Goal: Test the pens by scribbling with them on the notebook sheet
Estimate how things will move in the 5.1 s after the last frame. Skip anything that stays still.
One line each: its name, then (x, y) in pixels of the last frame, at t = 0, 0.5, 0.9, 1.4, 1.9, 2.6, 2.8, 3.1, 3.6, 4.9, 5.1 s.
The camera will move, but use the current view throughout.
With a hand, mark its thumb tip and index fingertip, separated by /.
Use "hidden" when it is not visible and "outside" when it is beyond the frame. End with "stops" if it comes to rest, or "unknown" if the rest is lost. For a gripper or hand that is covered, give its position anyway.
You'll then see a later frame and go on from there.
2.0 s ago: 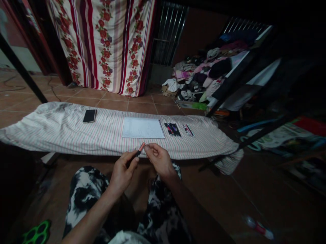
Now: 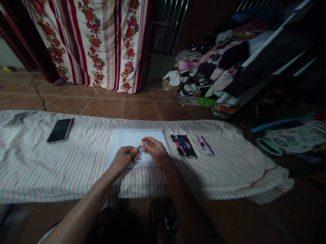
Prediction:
orange pen top: (143, 144) (144, 145) (144, 145) (144, 145) (145, 147) (145, 147) (145, 146) (145, 146) (148, 144) (159, 141) (160, 141)
thin pen ink refill: hidden hidden hidden hidden hidden hidden hidden hidden (143, 148) (148, 146) (149, 145)
left hand: (138, 149)/(139, 156) (137, 151)/(139, 156) (137, 151)/(138, 156) (136, 151)/(138, 157) (137, 153)/(139, 157) (137, 153)/(138, 156) (136, 152)/(138, 156) (136, 152)/(137, 156) (137, 152)/(140, 151) (135, 155)/(138, 152) (134, 155)/(138, 152)
right hand: (144, 142)/(143, 141) (146, 144)/(146, 142) (146, 143)/(147, 143) (145, 144)/(145, 143) (145, 143)/(147, 146) (146, 143)/(148, 146) (147, 144)/(147, 144) (147, 143)/(147, 140) (150, 141)/(149, 136) (161, 137)/(162, 136) (163, 136)/(163, 136)

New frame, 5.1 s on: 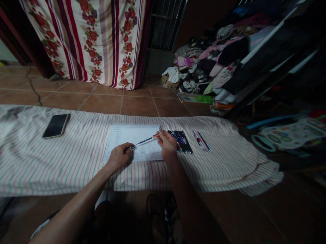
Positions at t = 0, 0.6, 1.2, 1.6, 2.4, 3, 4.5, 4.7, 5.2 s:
black pen barrel: (130, 148) (126, 148) (129, 141) (126, 141) (122, 142) (126, 144) (130, 143) (130, 143) (127, 139)
orange pen top: (156, 136) (159, 135) (143, 138) (139, 140) (147, 138) (147, 142) stops
thin pen ink refill: (146, 140) (148, 138) (132, 135) (127, 136) (123, 134) (128, 138) (150, 135) (151, 132) (165, 128)
left hand: (130, 149)/(134, 147) (132, 148)/(133, 145) (140, 138)/(137, 136) (136, 136)/(135, 139) (132, 137)/(131, 141) (136, 141)/(134, 147) (136, 145)/(138, 142) (138, 144)/(140, 140) (133, 139)/(133, 133)
right hand: (159, 131)/(159, 131) (161, 130)/(162, 131) (146, 136)/(146, 137) (141, 139)/(139, 141) (149, 140)/(149, 138) (149, 145)/(147, 140) (148, 137)/(147, 133) (155, 134)/(153, 131) (177, 128)/(175, 127)

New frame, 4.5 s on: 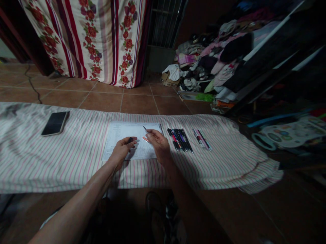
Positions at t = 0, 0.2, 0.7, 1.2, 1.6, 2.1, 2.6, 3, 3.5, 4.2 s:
black pen barrel: (129, 141) (129, 141) (126, 137) (128, 138) (124, 143) outside hidden hidden hidden hidden
thin pen ink refill: (150, 133) (151, 130) (165, 126) (169, 129) (183, 134) outside hidden hidden hidden hidden
left hand: (136, 143)/(138, 139) (138, 142)/(139, 138) (133, 137)/(133, 131) (127, 138)/(130, 131) (122, 143)/(126, 138) outside unknown
right hand: (148, 135)/(147, 131) (155, 132)/(153, 129) (177, 126)/(175, 124) (175, 129)/(175, 128) (193, 133)/(195, 134) unknown

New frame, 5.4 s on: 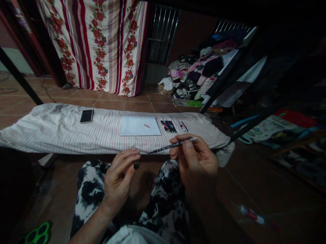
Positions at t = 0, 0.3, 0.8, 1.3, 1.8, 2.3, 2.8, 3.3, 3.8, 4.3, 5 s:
black pen barrel: (136, 163) (127, 141) (129, 118) (130, 127) (126, 123) (127, 125) (110, 136) (120, 142) (128, 154) (133, 158) (135, 160)
thin pen ink refill: (172, 146) (173, 145) (177, 141) (171, 141) (170, 139) (169, 139) (167, 144) (165, 144) (159, 141) (150, 141) (147, 147)
left hand: (134, 165)/(141, 159) (129, 144)/(128, 141) (131, 120)/(131, 117) (130, 126)/(130, 124) (128, 126)/(128, 124) (128, 123)/(127, 124) (109, 136)/(110, 134) (120, 141)/(122, 139) (130, 153)/(132, 149) (133, 161)/(136, 155) (136, 164)/(139, 157)
right hand: (184, 140)/(179, 138) (184, 139)/(179, 138) (181, 138)/(176, 140) (175, 136)/(171, 139) (175, 136)/(170, 139) (176, 134)/(171, 138) (175, 136)/(170, 141) (173, 136)/(170, 138) (166, 134)/(163, 135) (160, 133)/(157, 134) (154, 138)/(152, 138)

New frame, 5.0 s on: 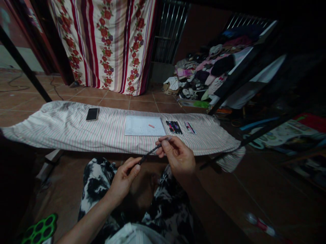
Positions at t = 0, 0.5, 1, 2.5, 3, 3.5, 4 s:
right hand: (162, 141)/(159, 141) (162, 142)/(159, 141) (160, 145)/(159, 138) (156, 151)/(156, 149) (153, 155)/(156, 156) (156, 155)/(148, 152) (152, 158)/(152, 160)

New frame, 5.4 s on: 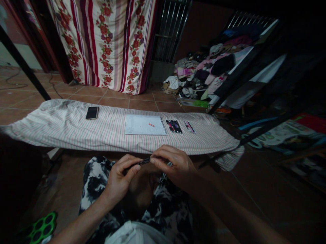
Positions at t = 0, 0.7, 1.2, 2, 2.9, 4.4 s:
black pen barrel: (143, 162) (144, 159) (143, 161) (143, 160) (142, 150) (149, 144)
left hand: (141, 166)/(145, 163) (140, 164)/(144, 161) (141, 165)/(144, 162) (142, 166)/(144, 161) (144, 149)/(148, 146) (154, 143)/(158, 145)
right hand: (152, 159)/(151, 161) (153, 156)/(149, 150) (153, 157)/(150, 159) (151, 158)/(150, 152) (157, 139)/(152, 126) (155, 127)/(168, 132)

